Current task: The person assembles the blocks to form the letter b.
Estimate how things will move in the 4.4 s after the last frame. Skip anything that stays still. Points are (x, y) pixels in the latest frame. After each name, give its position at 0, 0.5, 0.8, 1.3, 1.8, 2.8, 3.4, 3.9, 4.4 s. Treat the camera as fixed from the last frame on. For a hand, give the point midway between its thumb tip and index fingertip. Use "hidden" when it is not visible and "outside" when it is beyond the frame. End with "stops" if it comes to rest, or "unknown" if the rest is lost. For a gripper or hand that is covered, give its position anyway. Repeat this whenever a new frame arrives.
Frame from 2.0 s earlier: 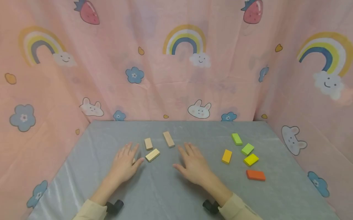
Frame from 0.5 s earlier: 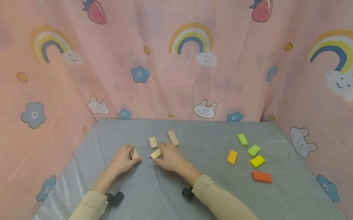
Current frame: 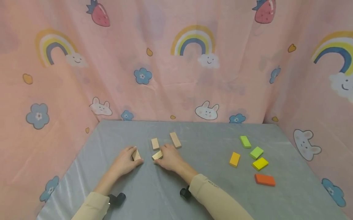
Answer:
pale striped wooden block: (158, 156) (158, 156) (159, 157) (160, 158) (163, 159) (188, 169) (190, 177) stops
short wooden block: (155, 144) (155, 144) (155, 144) (155, 143) (156, 144) (155, 144) (156, 145) (157, 145) (163, 146)
left hand: (145, 153) (149, 149) (154, 145) (161, 142) (161, 143) (161, 143) (161, 143) (163, 144) (169, 145)
right hand: (163, 155) (164, 157) (164, 156) (165, 157) (169, 158) (192, 169) (195, 176) stops

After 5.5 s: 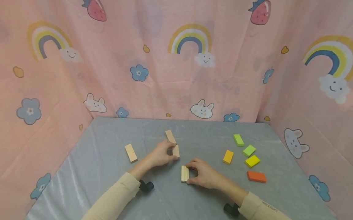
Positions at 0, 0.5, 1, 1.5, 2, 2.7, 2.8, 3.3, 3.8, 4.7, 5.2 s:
short wooden block: (176, 152) (181, 156) (183, 159) stops
left hand: (182, 151) (187, 156) (187, 157) (187, 158) (188, 158) (188, 158) (187, 158) (181, 155) (163, 147) (138, 144) (138, 151)

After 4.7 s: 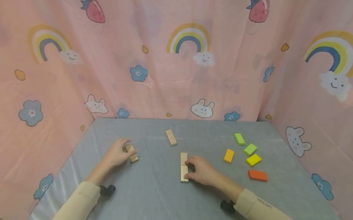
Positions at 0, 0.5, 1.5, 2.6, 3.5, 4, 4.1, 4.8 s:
long light wooden block: (132, 153) (132, 152) (136, 152) (162, 148) (179, 140) (184, 142) stops
left hand: (139, 144) (138, 152) (143, 152) (168, 147) (184, 139) (189, 141) stops

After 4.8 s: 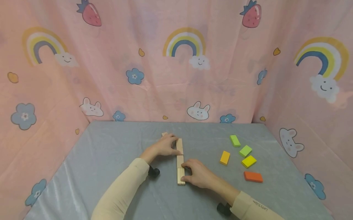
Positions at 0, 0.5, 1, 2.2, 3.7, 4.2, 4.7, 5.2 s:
long tan wooden block: (165, 135) (165, 135) (165, 135) (168, 140) (176, 130) (178, 132) stops
left hand: (186, 145) (185, 145) (185, 145) (174, 139) (180, 130) (182, 131) stops

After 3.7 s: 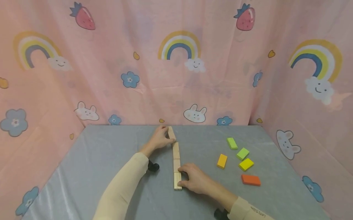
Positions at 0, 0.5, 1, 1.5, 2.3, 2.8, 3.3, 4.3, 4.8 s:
left hand: (177, 133) (178, 134) (180, 134) (181, 134) (181, 135) (182, 140) (183, 149) (183, 162) (183, 162)
right hand: (182, 177) (182, 177) (182, 178) (182, 177) (182, 177) (185, 177) (195, 176) (222, 157) (225, 159)

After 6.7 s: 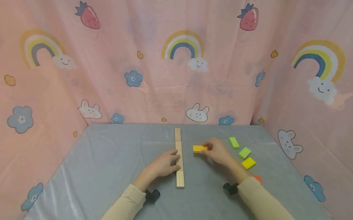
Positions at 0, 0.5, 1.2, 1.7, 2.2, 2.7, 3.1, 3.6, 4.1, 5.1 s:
light orange block: (200, 149) (192, 147) (188, 151) stops
right hand: (207, 148) (198, 147) (194, 150) (195, 150) (201, 149) (215, 153) (229, 154) (246, 161) (251, 164) (251, 165)

